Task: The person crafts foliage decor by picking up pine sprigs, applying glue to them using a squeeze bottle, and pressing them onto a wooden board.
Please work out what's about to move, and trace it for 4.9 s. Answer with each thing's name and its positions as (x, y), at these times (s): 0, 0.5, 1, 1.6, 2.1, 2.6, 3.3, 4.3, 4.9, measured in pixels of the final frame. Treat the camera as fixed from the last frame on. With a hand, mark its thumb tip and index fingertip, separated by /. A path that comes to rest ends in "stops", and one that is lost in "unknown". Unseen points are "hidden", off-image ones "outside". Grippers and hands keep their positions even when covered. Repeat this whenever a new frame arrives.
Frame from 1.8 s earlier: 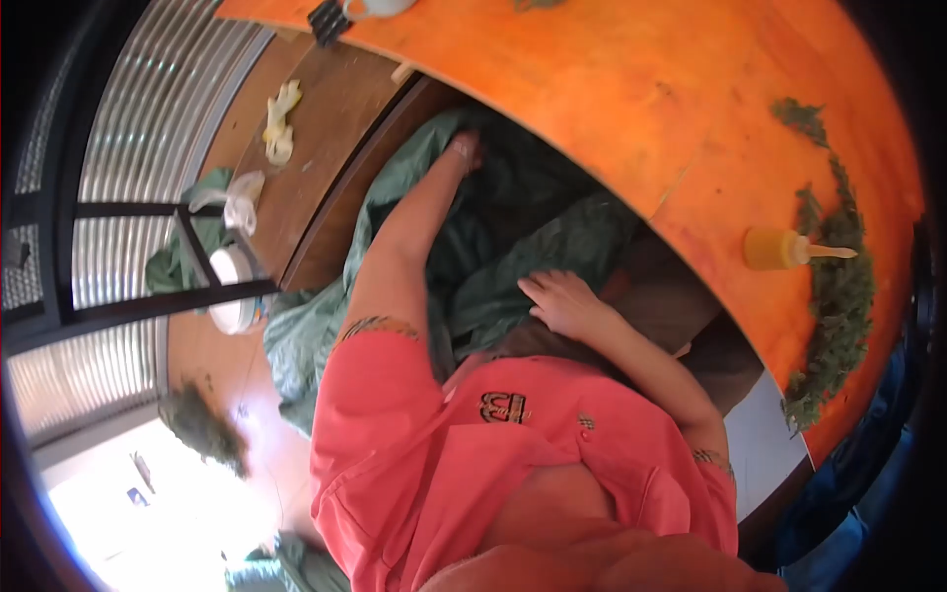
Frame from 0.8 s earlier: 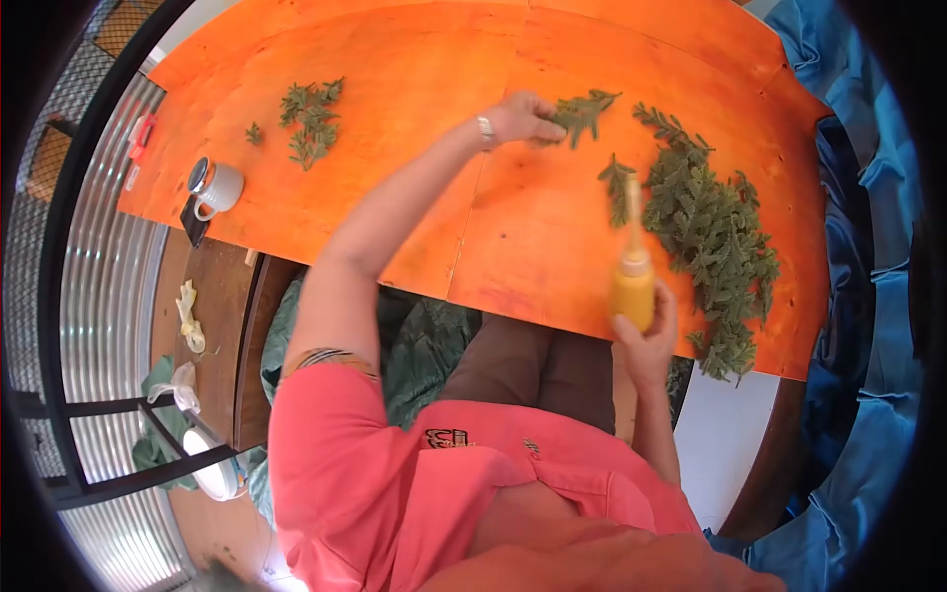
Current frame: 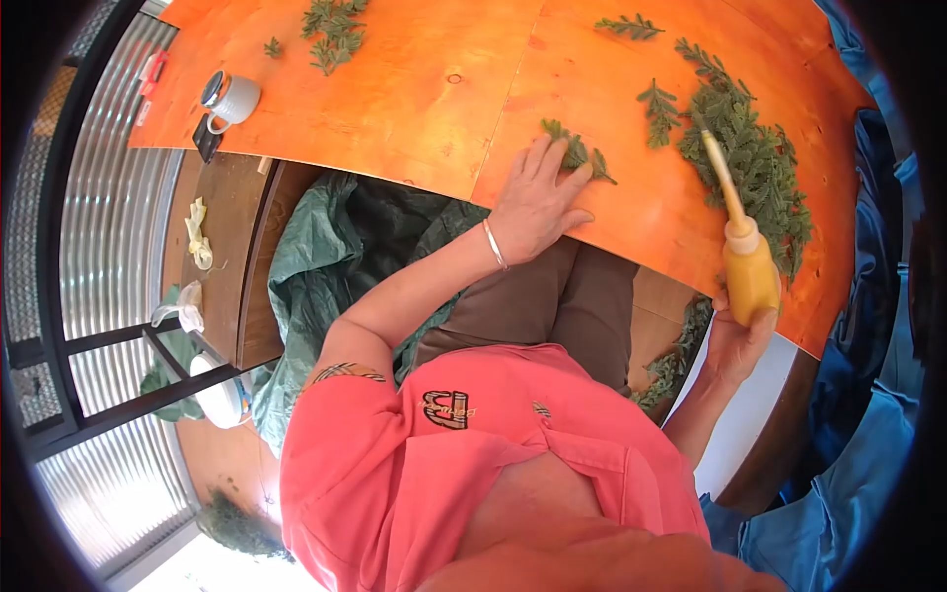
yellow glue squeeze bottle: (750, 274) (760, 238) (756, 189) (708, 175) (696, 180) (696, 181) (700, 189) (783, 293) (787, 319)
green pine sprig: (658, 112) (658, 112) (658, 112) (658, 112) (658, 112) (658, 112) (658, 112) (658, 112) (587, 188)
left hand: (583, 213)/(591, 169) (583, 210)/(593, 166) (580, 218)/(598, 165) (580, 219)/(596, 166) (582, 219)/(597, 166) (582, 222)/(597, 169) (581, 225)/(597, 172) (485, 205)/(489, 187) (554, 164)/(578, 166)
right hand: (764, 310)/(763, 258) (782, 259)/(788, 213) (761, 185)/(771, 161) (675, 169)/(738, 128) (662, 178)/(720, 129) (667, 178)/(719, 130) (672, 186)/(727, 144) (778, 291)/(820, 277) (787, 329)/(816, 302)

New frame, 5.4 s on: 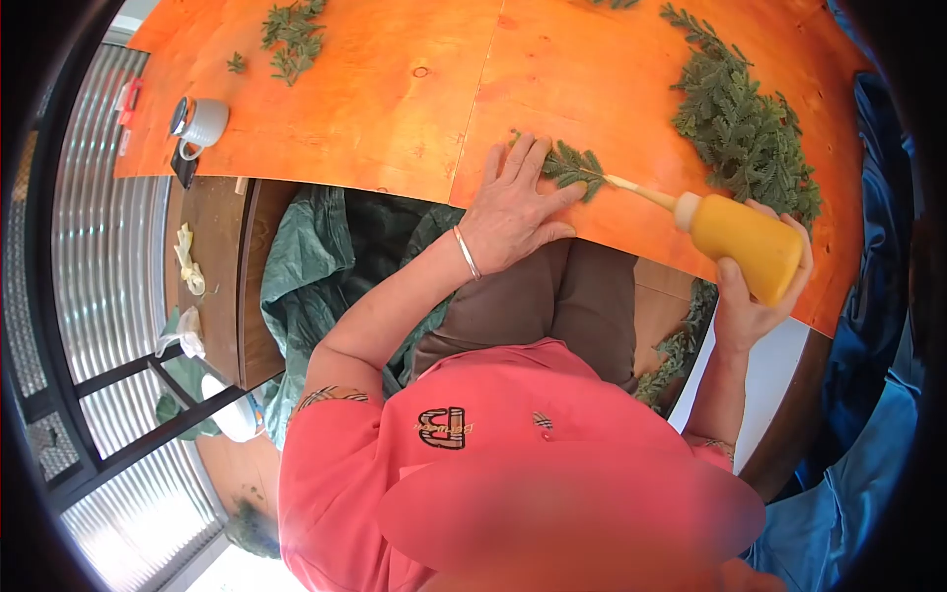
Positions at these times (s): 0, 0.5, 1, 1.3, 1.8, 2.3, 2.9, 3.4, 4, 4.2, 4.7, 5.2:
yellow glue squeeze bottle: (741, 243) (710, 205) (749, 237) (780, 294) (798, 315) (763, 292) (661, 226) (662, 240) (676, 255) (667, 251) (710, 266) (731, 256)
green pine sprig: (567, 166) (569, 165) (574, 168) (455, 234) hidden hidden hidden hidden hidden hidden hidden hidden
green pine sprig: (616, 3) (616, 3) (616, 3) (616, 3) (634, 6) (546, 172) (534, 165) (538, 163) stops
left hand: (566, 228)/(582, 186) (565, 229)/(577, 188) (547, 215)/(570, 188) (410, 226)/(433, 206) (617, 11)/outside (505, 213)/(545, 187) (534, 218)/(557, 186) (545, 238)/(570, 193) unknown
right hand: (719, 253)/(788, 214) (684, 219)/(748, 172) (729, 244)/(787, 210) (759, 306)/(817, 274) (784, 334)/(834, 300) (740, 308)/(804, 263) (624, 241)/(709, 184) (623, 257)/(708, 200) (636, 269)/(723, 226) (633, 266)/(717, 220) (681, 275)/(758, 236) (702, 263)/(779, 237)

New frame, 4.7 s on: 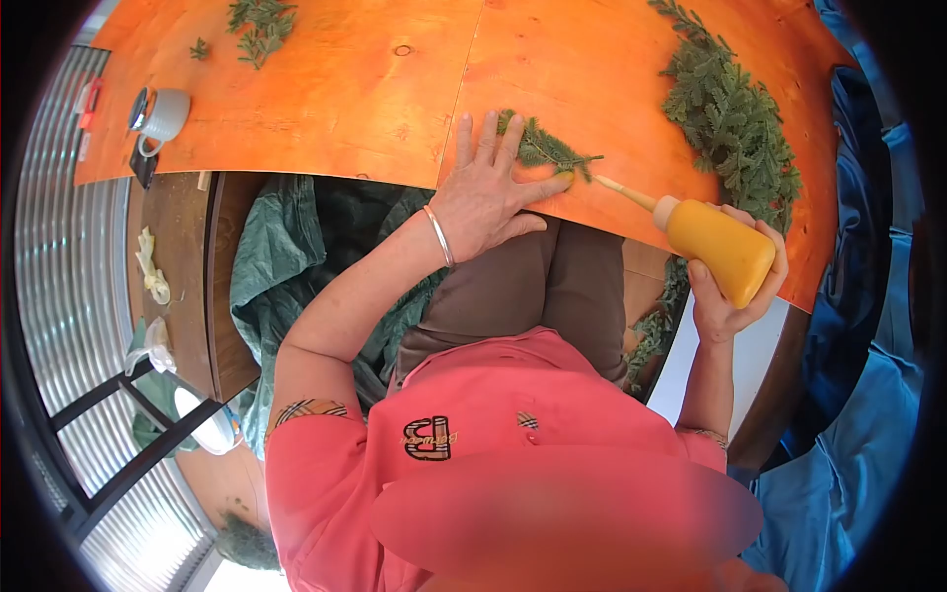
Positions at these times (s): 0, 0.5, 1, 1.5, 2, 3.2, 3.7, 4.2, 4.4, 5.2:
yellow glue squeeze bottle: (718, 249) (734, 239) (722, 235) (787, 302) (798, 257) (791, 299) (777, 269) (762, 264) (755, 265) (667, 209)
green pine sprig: (541, 146) (543, 145) (545, 145) (413, 264) hidden hidden hidden hidden hidden hidden
green pine sprig: hidden hidden hidden hidden hidden (581, 216) (546, 157) (535, 163) (531, 165) (519, 166)
right hand: (690, 258)/(762, 220) (707, 245)/(778, 222) (700, 243)/(761, 213) (792, 328)/(802, 288) (811, 274)/(802, 248) (802, 323)/(798, 277) (789, 290)/(785, 248) (773, 287)/(775, 245) (763, 289)/(773, 245) (637, 228)/(715, 169)

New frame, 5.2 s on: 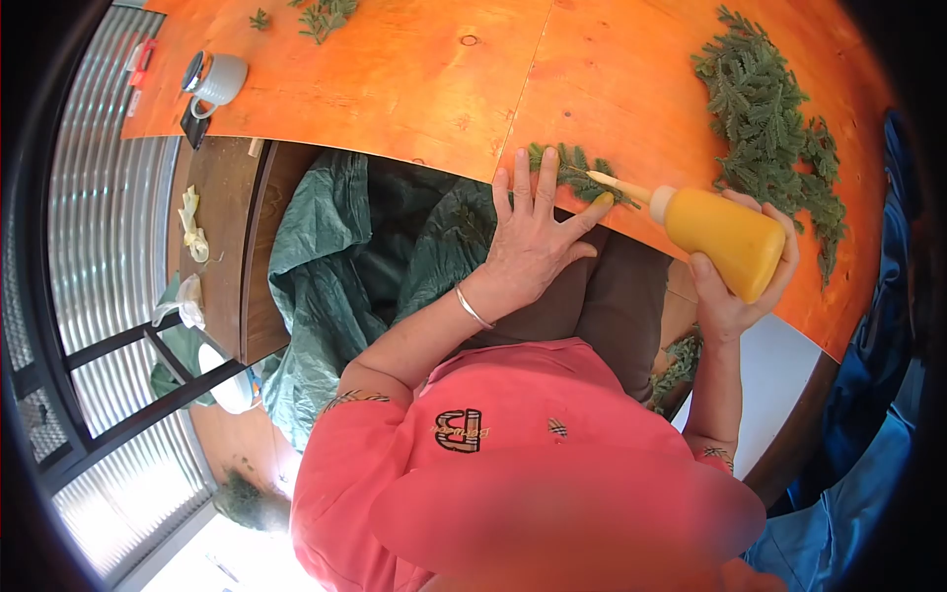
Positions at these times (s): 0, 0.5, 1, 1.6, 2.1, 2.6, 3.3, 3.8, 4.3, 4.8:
yellow glue squeeze bottle: (722, 237) (732, 251) (735, 249) (776, 299) (821, 398) (811, 397) (793, 335) (788, 308) (719, 257) (751, 288)
green pine sprig: hidden hidden hidden (728, 221) (728, 221) (627, 179) (593, 182) stops
right hand: (689, 253)/(773, 203) (700, 264)/(782, 218) (701, 260)/(781, 214) (753, 307)/(820, 279) (817, 416)/(842, 391) (810, 417)/(833, 383) (784, 358)/(825, 316) (779, 330)/(825, 287) (682, 273)/(767, 224) (719, 296)/(799, 261)

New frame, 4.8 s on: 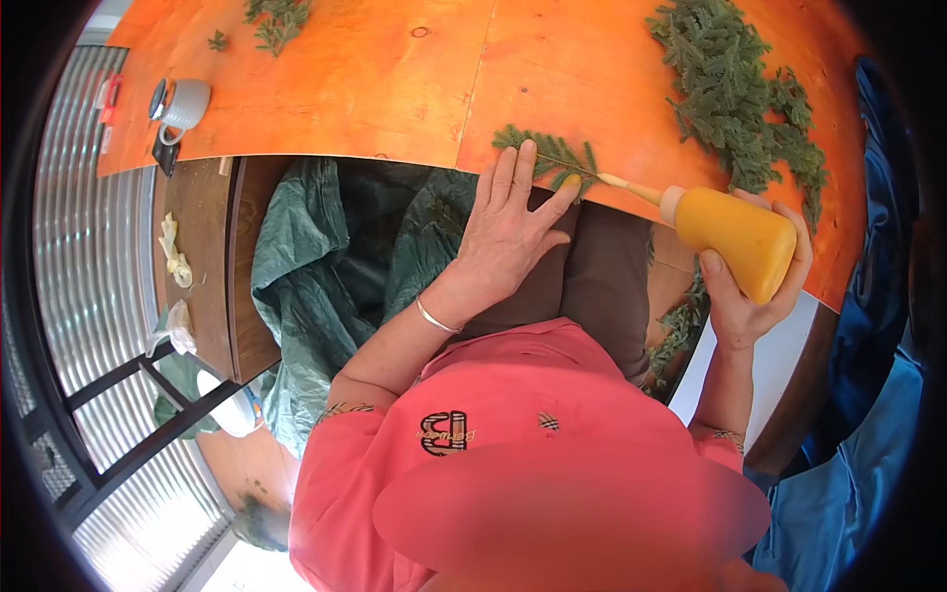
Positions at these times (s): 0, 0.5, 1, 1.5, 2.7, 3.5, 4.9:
yellow glue squeeze bottle: (732, 237) (782, 297) (803, 334) (791, 300) (769, 239) (663, 193) (770, 254)
green pine sprig: (550, 157) (436, 232) hidden hidden hidden hidden hidden
green pine sprig: hidden hidden (689, 127) (530, 126) (517, 141) (518, 132) hidden
green pine sprig: hidden hidden hidden (488, 51) (488, 51) (488, 51) (570, 112)
left hand: (558, 239)/(576, 184) (416, 250)/(423, 231) (640, 105)/(627, 91) (551, 234)/(555, 208) (520, 203)/(521, 151) (527, 216)/(537, 158) (569, 171)/(578, 148)
right hand: (700, 249)/(780, 202) (764, 305)/(819, 278) (793, 344)/(833, 323) (780, 310)/(824, 282) (758, 256)/(806, 213) (625, 211)/(715, 147) (751, 269)/(810, 232)

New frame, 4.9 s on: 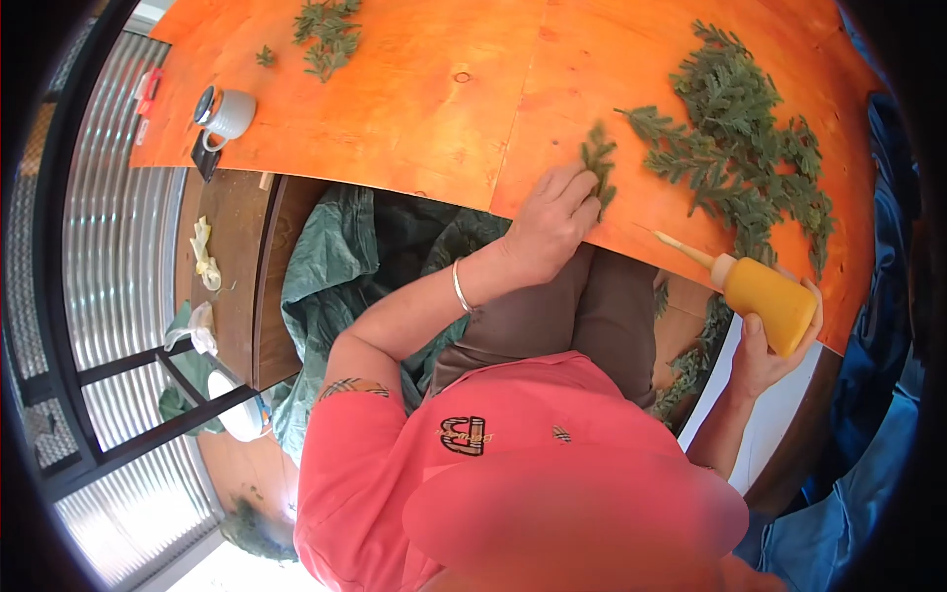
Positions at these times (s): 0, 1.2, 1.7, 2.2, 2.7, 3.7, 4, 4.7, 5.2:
yellow glue squeeze bottle: (768, 300) (765, 281) (705, 232) (699, 229) (730, 276) (772, 302) (769, 312) (703, 168) (610, 123)
green pine sprig: (596, 166) (575, 166) (573, 168) (575, 173) (576, 172) hidden hidden hidden hidden
green pine sprig: (648, 124) (648, 124) (648, 124) (648, 124) (648, 124) (558, 92) (498, 156) (510, 126) (505, 125)
left hand: (592, 222)/(602, 201) (568, 210)/(585, 185) (570, 224)/(593, 192) (567, 228)/(593, 199) (567, 227)/(591, 199) (562, 124)/(550, 118) (560, 225)/(565, 202) (535, 185)/(530, 144) (536, 186)/(531, 143)
right hand: (749, 315)/(807, 279) (746, 296)/(805, 261) (667, 250)/(749, 200) (666, 244)/(743, 192) (697, 287)/(775, 244) (759, 307)/(818, 291) (751, 324)/(810, 290) (676, 185)/(747, 124) (583, 148)/(634, 72)

